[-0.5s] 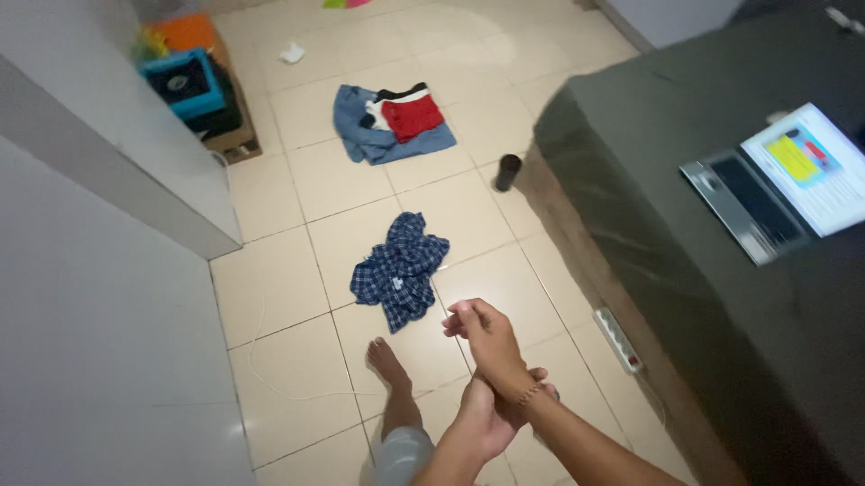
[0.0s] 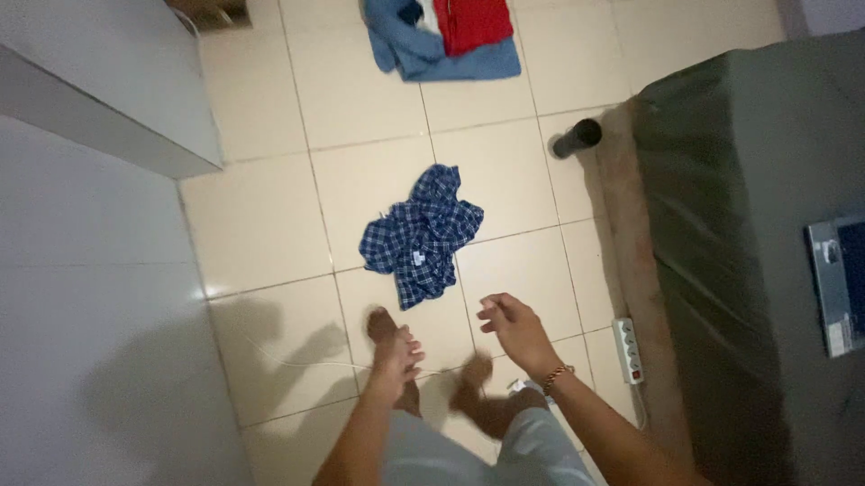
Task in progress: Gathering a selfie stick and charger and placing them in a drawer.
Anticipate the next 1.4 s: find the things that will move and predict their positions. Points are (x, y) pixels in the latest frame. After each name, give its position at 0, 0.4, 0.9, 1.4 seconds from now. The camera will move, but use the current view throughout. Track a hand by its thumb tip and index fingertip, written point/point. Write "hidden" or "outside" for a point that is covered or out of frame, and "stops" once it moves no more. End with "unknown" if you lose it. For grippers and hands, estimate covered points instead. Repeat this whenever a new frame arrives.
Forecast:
blue plaid shirt: (422, 236) (422, 236) (406, 233) (436, 178)
left hand: (406, 335)/(414, 344) (403, 312)/(398, 325) (411, 283)/(400, 284) (429, 227)/(420, 230)
right hand: (491, 307)/(486, 309) (448, 282)/(453, 287) (453, 265)/(455, 258) (487, 150)/(486, 144)

